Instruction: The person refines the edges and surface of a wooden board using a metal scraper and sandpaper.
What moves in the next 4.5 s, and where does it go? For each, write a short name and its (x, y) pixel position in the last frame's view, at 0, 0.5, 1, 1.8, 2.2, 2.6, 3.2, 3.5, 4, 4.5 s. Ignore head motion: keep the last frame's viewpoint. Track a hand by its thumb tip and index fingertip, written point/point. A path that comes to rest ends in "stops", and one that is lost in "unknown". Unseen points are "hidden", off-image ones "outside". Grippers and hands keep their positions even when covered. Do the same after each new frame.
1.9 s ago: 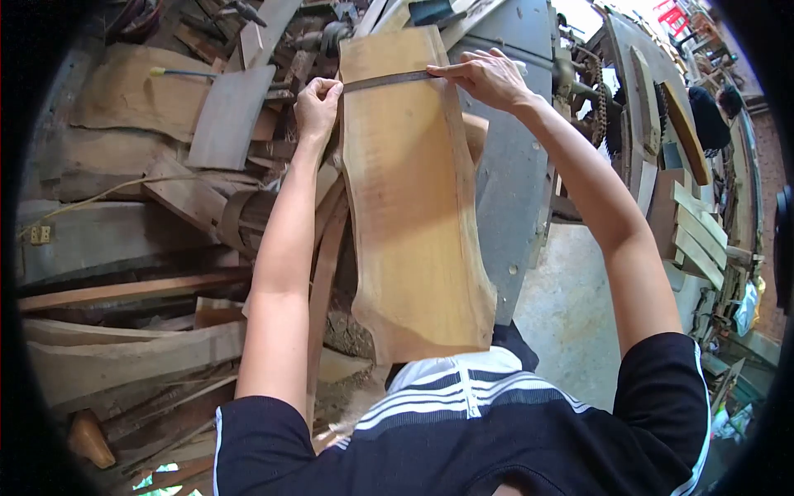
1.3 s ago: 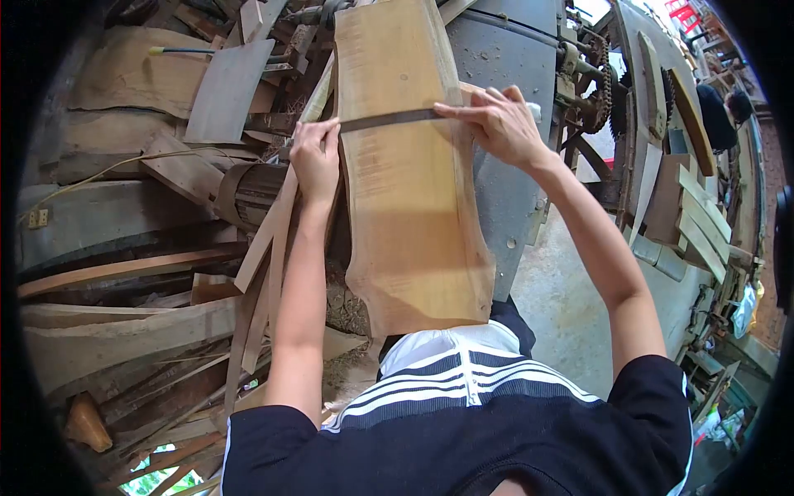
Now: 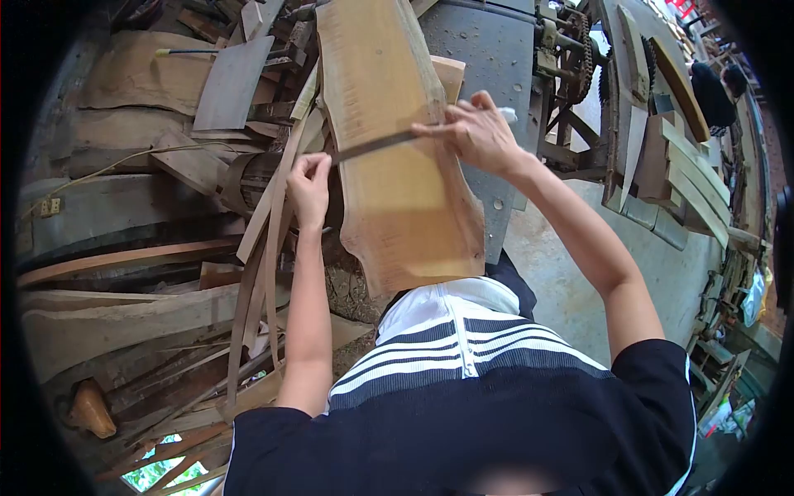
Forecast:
wide live-edge wooden board: (395, 149) (395, 149) (390, 137) (399, 127) (352, 130) (338, 140) (388, 121) (373, 111) (359, 118) (343, 115)
long metal scraper blade with white handle: (417, 133) (419, 143) (457, 107) (461, 114) (321, 147) (305, 211) (345, 196) (334, 165) (354, 73) (369, 26)
left hand: (327, 164)/(326, 163) (334, 178)/(331, 180) (349, 241)/(336, 228) (347, 233)/(346, 211) (334, 278)/(317, 252) (312, 271)/(311, 257) (359, 281)/(348, 252) (340, 280)/(324, 251) (327, 273)/(313, 243) (304, 270)/(287, 239)
right hand: (451, 135)/(419, 130) (462, 142)/(426, 144) (483, 158)/(473, 136) (418, 192)/(435, 172) (361, 205)/(373, 158) (357, 239)/(326, 198) (407, 205)/(360, 187) (393, 179)/(354, 154) (402, 108)/(366, 79) (410, 60)/(382, 35)

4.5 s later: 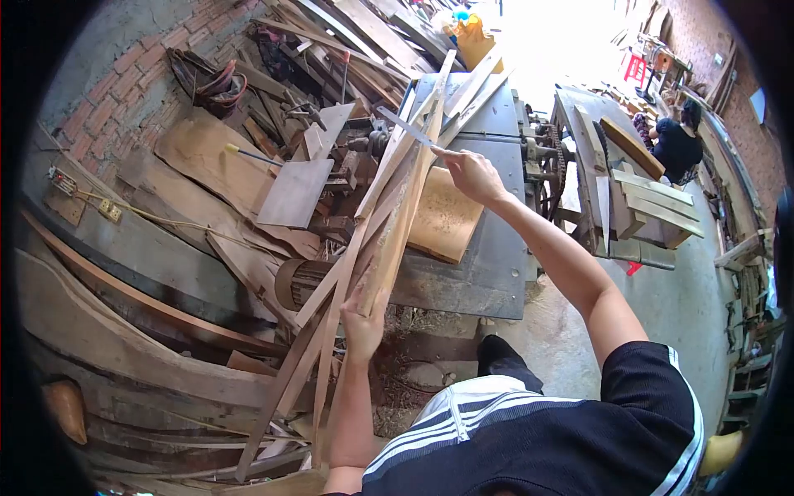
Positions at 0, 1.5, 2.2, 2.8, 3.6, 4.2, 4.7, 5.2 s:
wide live-edge wooden board: (403, 208) (391, 195) (409, 194) (409, 183) (425, 198) (446, 232) (449, 217) (449, 217)
long metal scraper blade with white handle: (428, 143) (373, 191) (416, 154) (440, 119) (499, 177) (541, 241) (515, 194) (515, 194)
left hand: (382, 291)/(371, 269) (371, 236)/(359, 202) (387, 234)/(379, 217) (386, 228)/(377, 211) (419, 261)/(410, 221) (487, 285)/(480, 258) (482, 228)/(462, 206) (472, 216)/(457, 195)
right hand: (451, 162)/(435, 148) (412, 192)/(383, 182) (447, 170)/(421, 160) (458, 134)/(438, 122) (508, 196)/(505, 180) (546, 260)/(548, 244) (502, 154)/(503, 140) (429, 133)/(428, 124)

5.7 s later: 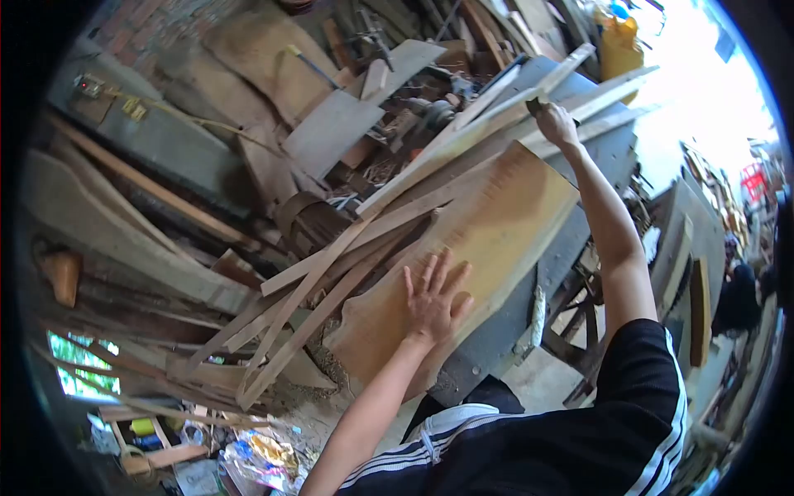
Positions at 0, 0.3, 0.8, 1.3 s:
dark sandpaper sheet: (540, 109) (537, 231) (497, 283) (475, 318)
right hand: (539, 116)/(542, 122) (527, 259)/(519, 229) (479, 307)/(474, 273) (485, 315)/(461, 293)

